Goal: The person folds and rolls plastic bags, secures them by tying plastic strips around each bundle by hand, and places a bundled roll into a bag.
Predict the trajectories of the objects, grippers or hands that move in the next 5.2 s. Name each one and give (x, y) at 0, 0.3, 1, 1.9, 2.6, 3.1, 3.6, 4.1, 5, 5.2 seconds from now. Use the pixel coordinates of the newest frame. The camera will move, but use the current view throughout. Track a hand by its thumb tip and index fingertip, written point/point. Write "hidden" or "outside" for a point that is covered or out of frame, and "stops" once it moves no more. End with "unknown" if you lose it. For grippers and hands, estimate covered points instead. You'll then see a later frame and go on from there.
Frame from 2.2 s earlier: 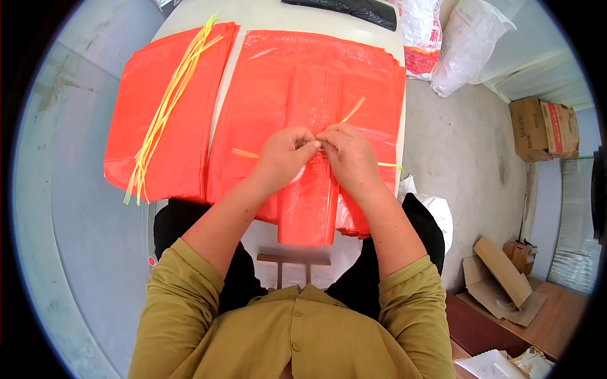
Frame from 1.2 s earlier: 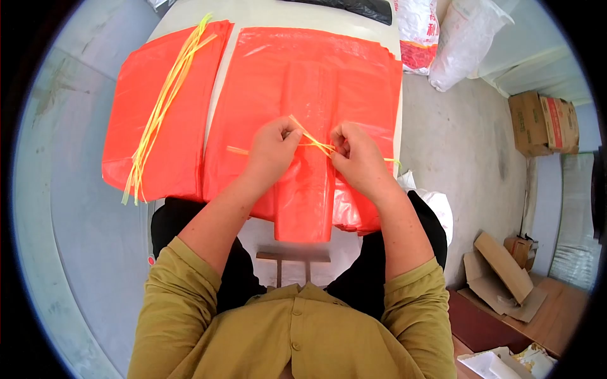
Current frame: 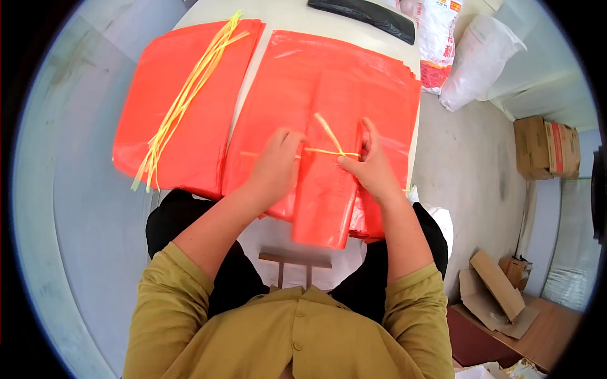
rolled bundle of red plastic bags: (331, 157) (388, 155) (324, 160) (517, 282) (409, 268) (411, 259) (417, 256) (412, 259) (422, 239) (422, 239)
yellow plastic strip: (339, 153) (394, 147) (325, 153) (505, 291) (410, 270) (417, 256) (419, 258) (414, 259) hidden hidden
yellow plastic strip: (249, 154) (304, 155) (293, 130) (293, 130) (293, 130) (293, 130) (293, 130) (293, 130) (293, 130) (292, 136)
left hand: (295, 159)/(301, 149) (252, 146)/(257, 140) (303, 172)/(301, 147) (301, 165)/(308, 132) (298, 163)/(311, 135) (298, 162)/(311, 133) (297, 161)/(308, 133) (300, 162)/(313, 135) (293, 163)/(304, 134) (288, 152)/(292, 133)
right hand: (341, 158)/(360, 123) (396, 151)/(413, 117) (343, 157)/(358, 135) (510, 297)/(524, 275) (410, 277)/(416, 266) (419, 262)/(430, 256) (399, 266)/(414, 260) (395, 269)/(411, 267) (416, 242)/(422, 237) (432, 238)/(433, 233)

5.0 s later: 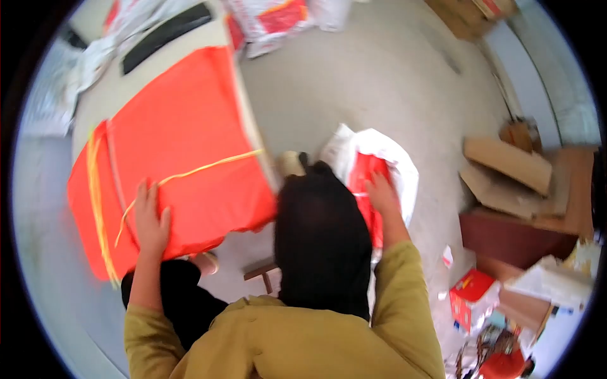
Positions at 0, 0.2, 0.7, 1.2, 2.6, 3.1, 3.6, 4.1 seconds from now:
yellow plastic strip: (180, 175) (180, 176) (125, 154) (121, 176) (123, 168) stops
bundle of red plastic bags: (190, 147) (190, 147) (190, 147) (190, 147) (188, 153) (190, 151) (180, 159) (178, 155)
left hand: (163, 209)/(153, 184) (154, 204)/(147, 190) (90, 211)/(91, 210) (113, 235)/(101, 220) (153, 263)/(145, 247) (174, 246)/(166, 230) (124, 237)/(111, 221) (128, 250)/(134, 232)
right hand: (366, 182)/(374, 171) (374, 168)/(376, 161) (212, 256)/(176, 231) (218, 230)/(189, 224) (196, 229)/(198, 228) (191, 238)/(175, 224) (161, 237)/(150, 225) (155, 232)/(146, 219)

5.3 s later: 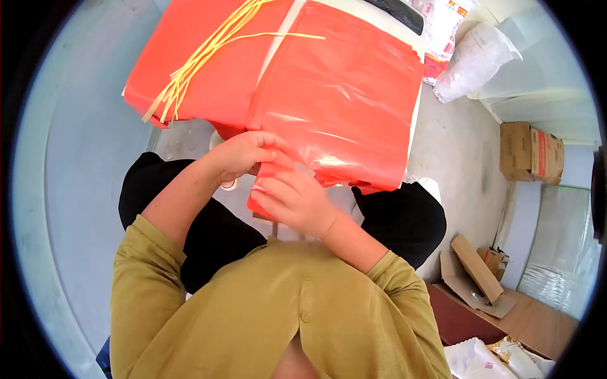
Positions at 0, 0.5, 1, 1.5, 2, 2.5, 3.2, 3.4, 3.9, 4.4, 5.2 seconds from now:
left hand: (277, 153)/(290, 148) (305, 144)/(303, 121) (312, 161)/(342, 151) (314, 166)/(341, 154) (313, 158)/(343, 150) (310, 172)/(342, 156) (340, 160)/(358, 154) (342, 157)/(357, 152) (335, 146)/(347, 139) (325, 167)/(350, 164) (321, 177)/(330, 170)
right hand: (272, 203)/(259, 196) (349, 161)/(365, 140) (352, 184)/(352, 167) (342, 184)/(336, 178) (339, 196)/(344, 187) (341, 187)/(334, 180) (410, 174)/(408, 167) (415, 164)/(414, 157) (416, 153)/(418, 147) (384, 208)/(398, 188) (373, 133)/(353, 136)

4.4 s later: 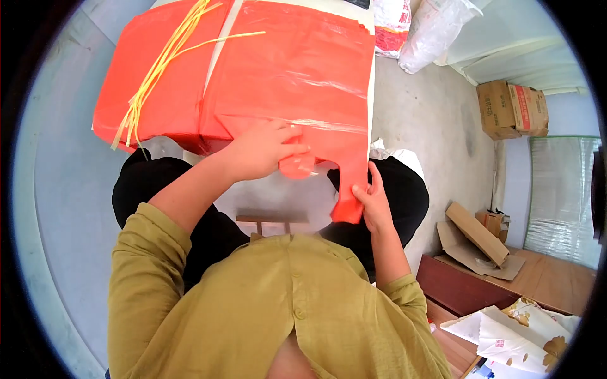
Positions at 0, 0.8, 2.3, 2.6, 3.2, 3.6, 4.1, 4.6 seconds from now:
bundle of red plastic bags: (289, 85) (283, 77) (286, 73) (284, 69) (288, 69) (292, 65) (294, 62) (298, 66)
left hand: (279, 155)/(303, 147) (275, 165)/(283, 157) (274, 143)/(286, 128) (265, 134)/(279, 119) (243, 95)/(239, 90) (242, 96)/(238, 81) (239, 111)/(263, 86) (238, 69)/(235, 65)
right hand: (352, 186)/(366, 163) (321, 111)/(304, 119) (310, 149)/(301, 132) (316, 141)/(304, 122) (316, 94)/(316, 92) (330, 97)/(335, 77) (332, 125)/(319, 96) (354, 92)/(357, 90)

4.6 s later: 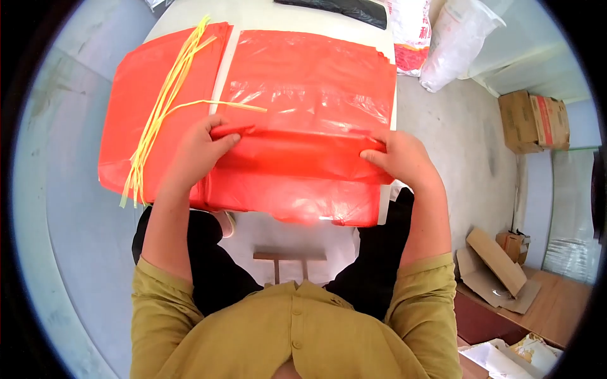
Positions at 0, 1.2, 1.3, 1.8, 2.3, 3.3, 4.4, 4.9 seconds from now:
yellow plastic strip: (190, 103) (190, 103) (190, 103) (190, 103) (205, 118) (184, 170) (179, 204) (179, 204)
bundle of red plastic bags: (305, 128) (306, 125) (305, 130) (303, 120) (301, 121) (322, 130) (316, 123) (321, 120)
left hand: (235, 137)/(233, 129) (236, 154)/(256, 132) (236, 155)/(254, 137) (272, 147)/(270, 103) (199, 120)/(197, 109) (300, 152)/(294, 132) (313, 178)/(322, 140) (315, 177)/(322, 143)
right hand: (372, 156)/(375, 149) (368, 163)/(355, 141) (374, 164)/(362, 146) (347, 148)/(336, 118) (353, 144)/(337, 119) (379, 118)/(385, 94) (325, 121)/(322, 101) (319, 84)/(326, 66)

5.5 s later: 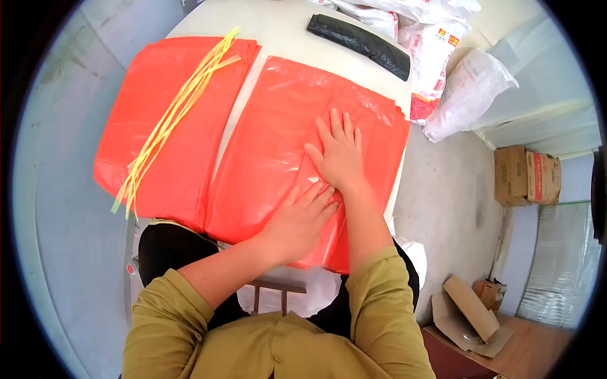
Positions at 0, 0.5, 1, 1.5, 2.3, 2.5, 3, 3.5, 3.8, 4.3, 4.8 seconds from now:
yellow plastic strip: (174, 223) (174, 223) (174, 223) (174, 223) (210, 191) (208, 210) (240, 200) (351, 188) (347, 197) (344, 199) (339, 172)
bundle of red plastic bags: (330, 175) (327, 178) (328, 184) (324, 190) (360, 219) (325, 201) (321, 206) (313, 206) (312, 208) (315, 208) (330, 210)
left hand: (318, 230)/(335, 200) (318, 238)/(333, 209) (318, 237)/(333, 212) (277, 264)/(265, 253) (289, 170)/(294, 180) (319, 183)/(329, 186) (318, 189)/(314, 170) (305, 197)/(297, 169) (298, 201)/(290, 161) (300, 204)/(298, 168) (286, 194)/(289, 182)
right hand: (309, 146)/(321, 119) (319, 118)/(338, 97) (323, 182)/(370, 155) (325, 181)/(372, 151) (370, 217)/(367, 190) (332, 219)/(337, 186) (327, 206)/(331, 185) (388, 194)/(385, 190) (405, 210)/(404, 211) (356, 207)/(351, 205) (351, 188)/(364, 157)

